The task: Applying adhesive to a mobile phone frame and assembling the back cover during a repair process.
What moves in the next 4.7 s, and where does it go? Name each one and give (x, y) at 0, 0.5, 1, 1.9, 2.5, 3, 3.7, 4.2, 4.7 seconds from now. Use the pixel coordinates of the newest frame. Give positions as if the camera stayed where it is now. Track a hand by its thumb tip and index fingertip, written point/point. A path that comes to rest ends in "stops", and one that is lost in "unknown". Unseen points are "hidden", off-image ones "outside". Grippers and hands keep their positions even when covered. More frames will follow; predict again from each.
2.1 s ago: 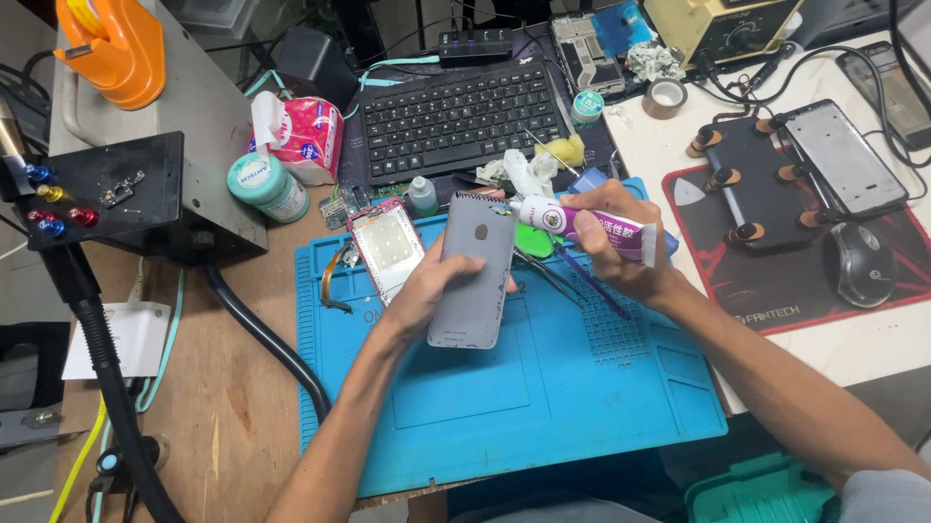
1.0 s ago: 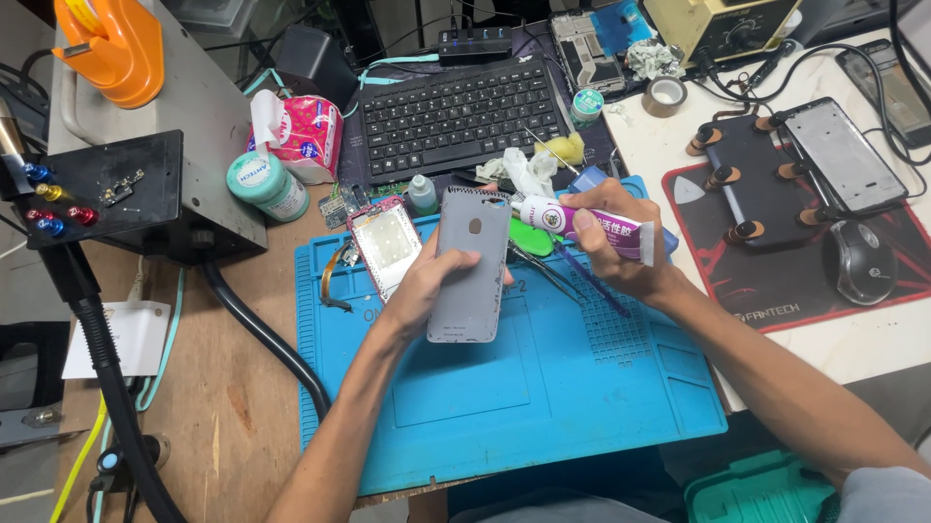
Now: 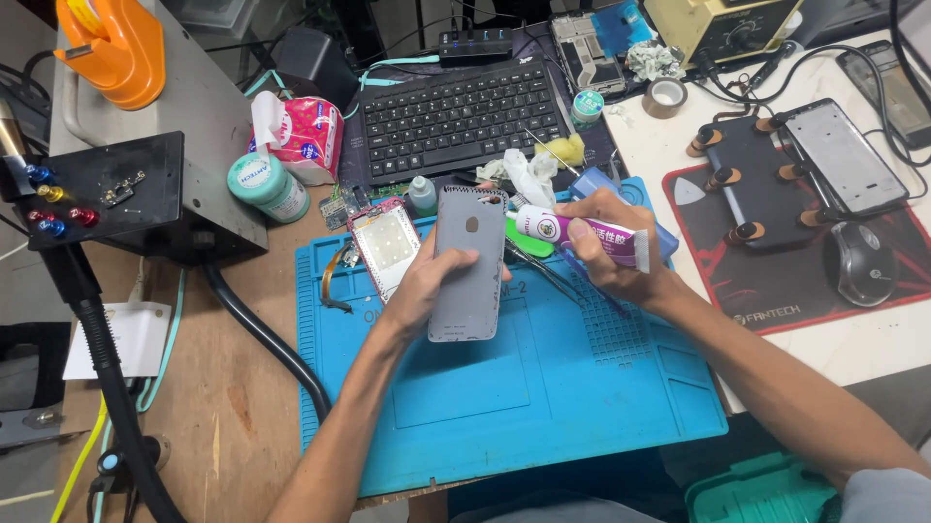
gray phone back cover: (467, 264) (465, 263) (464, 260) (462, 259) (459, 258) (458, 256) (457, 253) (462, 244) (467, 245)
purple and white adhesive tube: (582, 235) (580, 239) (576, 246) (570, 254) (566, 258) (564, 263) (563, 263) (568, 253) (570, 250)
left hand: (499, 257)/(504, 233) (494, 255)/(500, 236) (499, 248)/(499, 228) (492, 247)/(491, 230) (493, 243)/(489, 231) (484, 246)/(479, 231) (482, 237)/(478, 207) (479, 233)/(467, 201) (491, 235)/(475, 202)
right hand: (560, 236)/(565, 231) (562, 237)/(565, 224) (553, 247)/(557, 246) (557, 243)/(552, 241) (552, 255)/(551, 249) (552, 255)/(546, 251) (550, 256)/(544, 252) (551, 248)/(550, 243) (559, 238)/(555, 239)

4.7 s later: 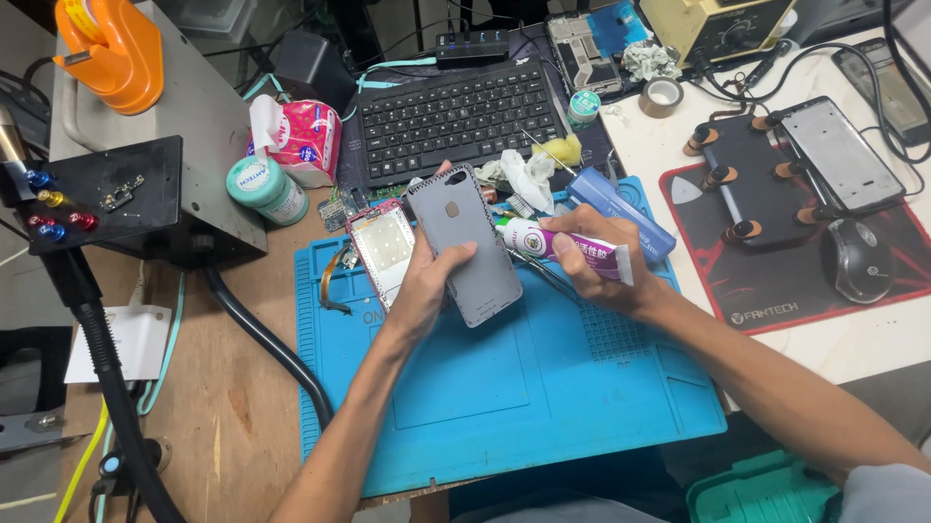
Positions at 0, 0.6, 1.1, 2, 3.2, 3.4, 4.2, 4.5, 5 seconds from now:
gray phone back cover: (464, 245) (459, 237) (461, 238) (457, 234) (438, 228) (437, 226) (428, 224) (425, 223) (421, 223)
left hand: (487, 235)/(472, 202) (488, 231)/(461, 197) (488, 237)/(462, 199) (483, 232)/(455, 191) (461, 225)/(422, 171) (459, 229)/(416, 176) (446, 228)/(405, 180) (443, 220)/(397, 169) (438, 216)/(401, 178)
right hand: (556, 238)/(552, 239) (553, 240)/(553, 241) (550, 245)/(552, 241) (542, 254)/(549, 244) (550, 246)/(546, 243) (551, 245)/(548, 244) (551, 245)/(548, 244) (553, 241)/(549, 242) (550, 248)/(547, 244)

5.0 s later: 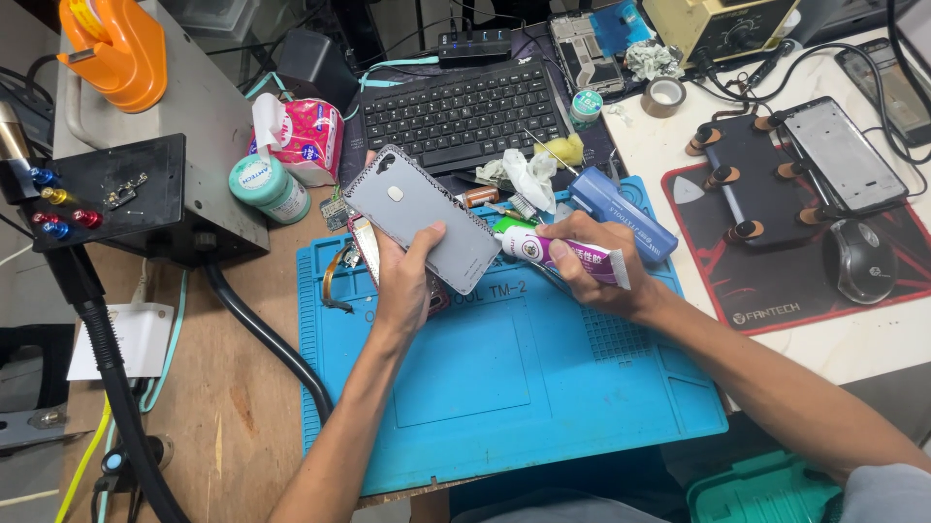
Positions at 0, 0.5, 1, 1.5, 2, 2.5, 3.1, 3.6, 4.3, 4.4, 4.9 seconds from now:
gray phone back cover: (423, 221) (420, 220) (418, 217) (416, 217) (415, 216) (415, 217) (415, 216) (416, 216) (411, 209) (408, 203) (408, 198)
purple and white adhesive tube: (564, 254) (562, 256) (564, 254) (566, 252) (563, 258) (561, 262) (558, 266) (554, 274) (560, 273) (559, 272) (560, 259)
left hand: (440, 214)/(404, 176) (439, 214)/(404, 183) (438, 214)/(401, 180) (436, 216)/(393, 177) (434, 216)/(394, 179) (434, 219)/(391, 182) (432, 219)/(390, 180) (438, 222)/(402, 186) (431, 208)/(421, 191) (423, 205)/(416, 188) (448, 218)/(426, 193)
right hand: (552, 247)/(549, 243) (549, 250)/(548, 247) (552, 245)/(549, 244) (556, 243)/(551, 241) (552, 247)/(545, 246) (550, 253)/(542, 249) (546, 260)/(536, 255) (544, 263)/(531, 263) (550, 264)/(542, 259) (552, 264)/(543, 254) (549, 250)/(542, 241)

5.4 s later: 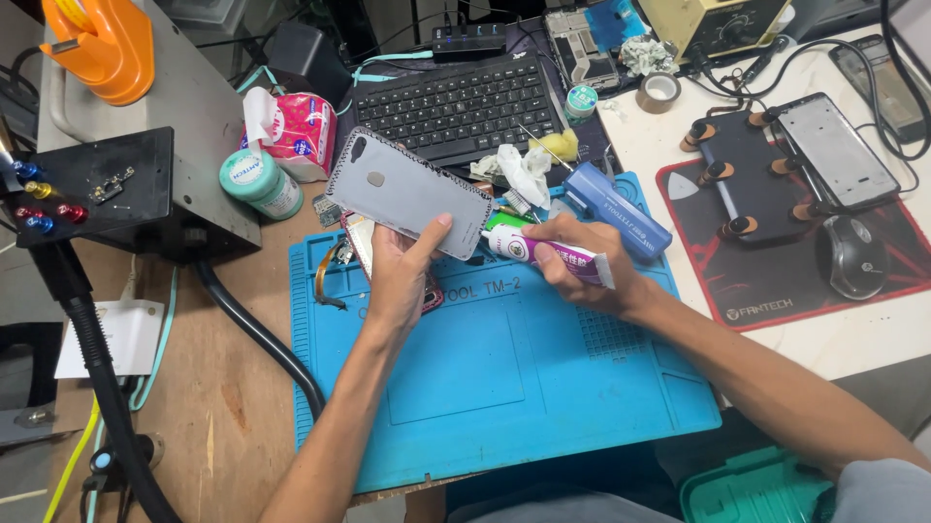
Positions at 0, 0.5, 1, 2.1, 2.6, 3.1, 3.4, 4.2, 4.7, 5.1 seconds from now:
gray phone back cover: (409, 195) (410, 195) (412, 196) (419, 197) (423, 198) (428, 200) (431, 201) (439, 205) (449, 208) (455, 210)
purple and white adhesive tube: (550, 256) (547, 262) (544, 270) stops
left hand: (449, 220)/(426, 193) (451, 220)/(428, 196) (449, 223)/(428, 197) (456, 223)/(436, 198) (443, 208)/(442, 189) (447, 210)/(449, 190) (440, 213)/(447, 195) (445, 213)/(461, 200) (452, 214)/(472, 207) (458, 216)/(483, 216)
right hand: (532, 255)/(533, 244) (534, 255)/(528, 256) (530, 259)/(523, 262) stops

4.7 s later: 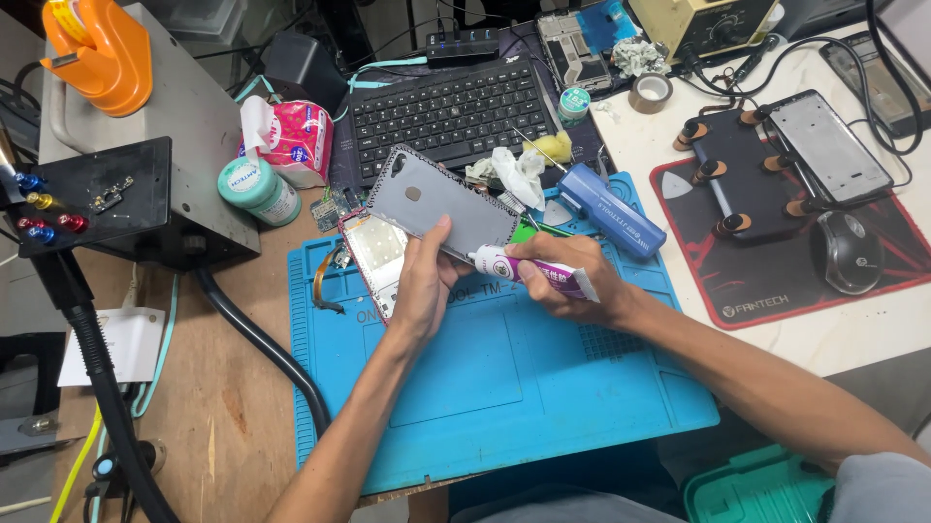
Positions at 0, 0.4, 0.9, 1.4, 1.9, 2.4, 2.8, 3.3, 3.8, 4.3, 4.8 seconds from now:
gray phone back cover: (442, 211) (449, 212) (457, 216) (462, 219) (469, 220) (473, 222) (477, 225) (481, 228) (484, 232) (473, 226) (483, 232)
left hand: (445, 216)/(465, 210) (451, 219)/(476, 218) (450, 216)/(484, 214) (448, 215)/(495, 210) (438, 216)/(501, 209) (438, 218)/(505, 210) (442, 222)/(510, 215) (446, 225)/(514, 223) (447, 223)/(527, 231) (473, 290)/(493, 240) (506, 273)/(506, 230)

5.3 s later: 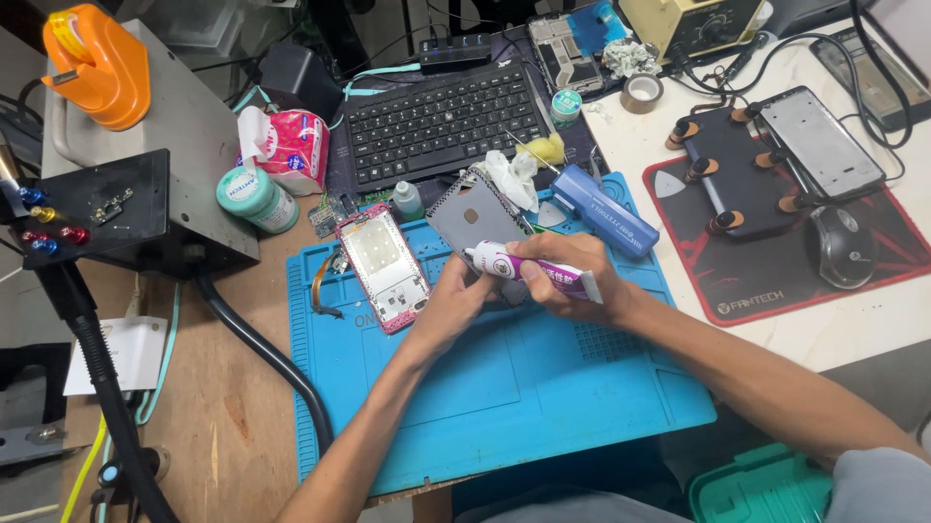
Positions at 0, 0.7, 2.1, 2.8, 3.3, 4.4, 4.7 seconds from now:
gray phone back cover: (483, 237) (491, 242) (501, 247) (508, 251) (513, 255) (495, 246) (409, 210)
purple and white adhesive tube: (537, 272) (537, 272) (544, 269) (545, 268) (548, 264) (584, 223) (578, 193)
left hand: (502, 271)/(498, 235) (513, 273)/(510, 241) (512, 286)/(516, 257) (520, 288)/(521, 249) (522, 288)/(526, 248) (511, 272)/(509, 247) (422, 222)/(418, 199)
right hand: (523, 258)/(513, 257) (527, 260)/(515, 259) (530, 254)/(520, 255) (533, 253)/(521, 253) (539, 248)/(526, 248) (577, 213)/(561, 197) (579, 176)/(562, 169)

